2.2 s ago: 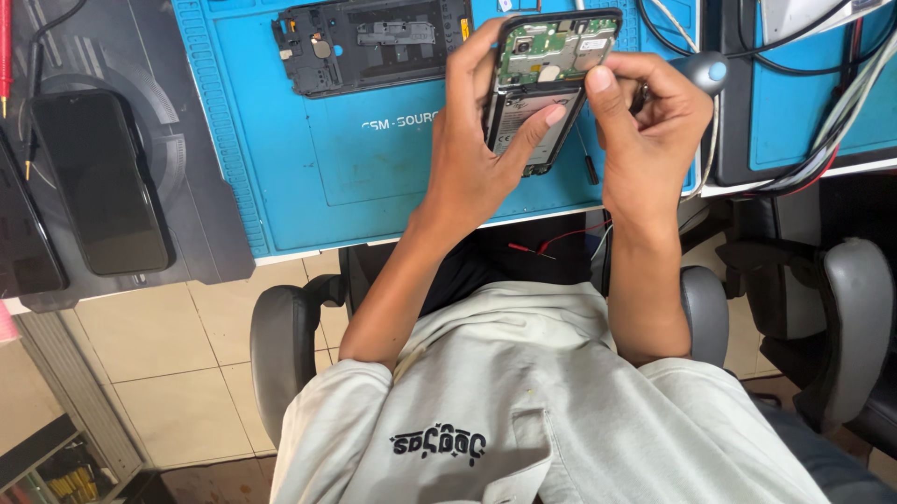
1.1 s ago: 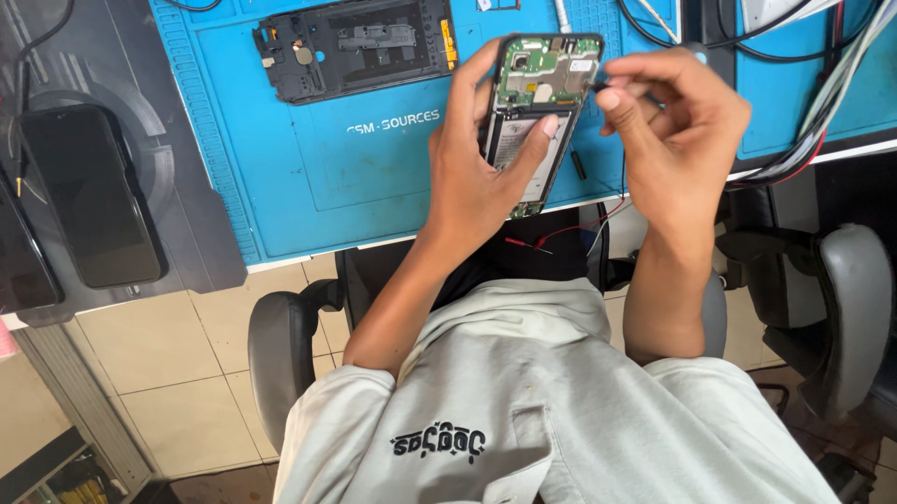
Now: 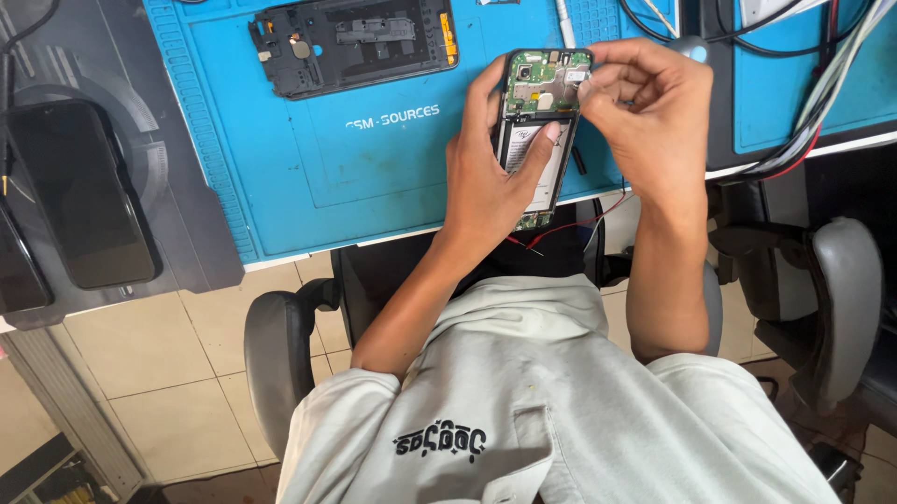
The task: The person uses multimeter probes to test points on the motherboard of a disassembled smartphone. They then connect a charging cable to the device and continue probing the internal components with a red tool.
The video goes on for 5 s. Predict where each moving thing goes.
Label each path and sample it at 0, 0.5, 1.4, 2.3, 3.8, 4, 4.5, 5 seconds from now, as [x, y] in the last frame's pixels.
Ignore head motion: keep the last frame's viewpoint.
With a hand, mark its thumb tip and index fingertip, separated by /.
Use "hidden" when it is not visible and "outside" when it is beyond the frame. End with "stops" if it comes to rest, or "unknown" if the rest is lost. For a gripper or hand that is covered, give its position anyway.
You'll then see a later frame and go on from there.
opened smartphone with exposed board and battery: [538, 137] [533, 134] [545, 139] [536, 143] [519, 149] [521, 146] [510, 142] [510, 142]
red probe with clip and wire: [514, 241] [514, 241] [514, 241] [514, 241] [505, 214] [483, 195] [506, 126] [504, 90]
left hand: [553, 127]/[507, 56] [549, 120]/[496, 61] [562, 132]/[518, 70] [524, 226]/[493, 191] [514, 209]/[506, 179] [478, 186]/[481, 165] [496, 134]/[496, 119] [500, 96]/[494, 76]
right hand: [585, 85]/[587, 50] [580, 90]/[590, 84] [583, 95]/[596, 53] [574, 89]/[580, 72] [541, 87]/[540, 45] [541, 84]/[540, 43] [536, 82]/[539, 33] [537, 81]/[530, 40]

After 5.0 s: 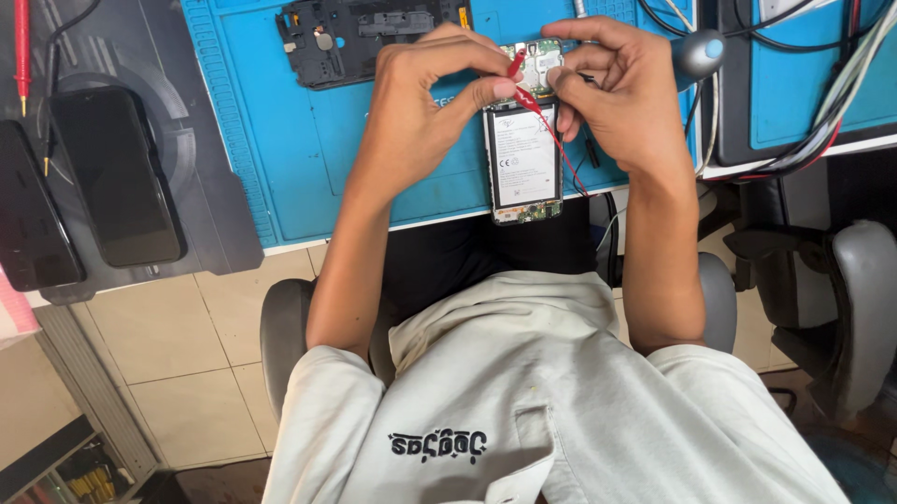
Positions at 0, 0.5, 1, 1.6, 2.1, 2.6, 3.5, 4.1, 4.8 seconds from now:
red probe with clip and wire: [516, 81] [511, 78] [507, 79] [508, 80] [506, 79] [507, 81] [503, 91] stops
left hand: [512, 88]/[506, 68] [505, 74]/[504, 67] [501, 75]/[501, 68] [502, 76]/[502, 72] [498, 75]/[499, 70] [498, 76]/[496, 72] [495, 84]/[496, 76] stops

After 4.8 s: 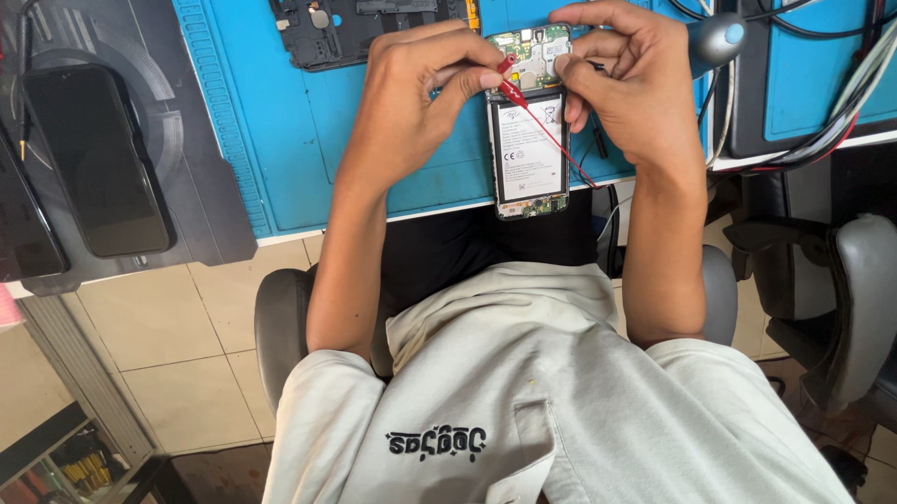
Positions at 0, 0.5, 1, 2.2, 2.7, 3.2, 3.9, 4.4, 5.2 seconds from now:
red probe with clip and wire: [506, 78] [508, 77] [507, 75] [571, 64] [545, 60] [547, 67] stops
small black probe: hidden hidden hidden hidden [587, 58] [566, 74] [563, 73] stops
left hand: [499, 72]/[501, 59] [500, 75]/[501, 64] [500, 73]/[498, 63] [566, 65]/[554, 60] [537, 57]/[531, 61] [537, 65]/[533, 69] [537, 68]/[531, 71] stops
right hand: [562, 64]/[555, 20] [562, 65]/[555, 22] [562, 65]/[556, 21] [585, 53]/[580, 56] [598, 50]/[582, 40] [576, 61]/[585, 56] [569, 72]/[578, 67] [580, 74]/[573, 59] [572, 70]/[571, 57]

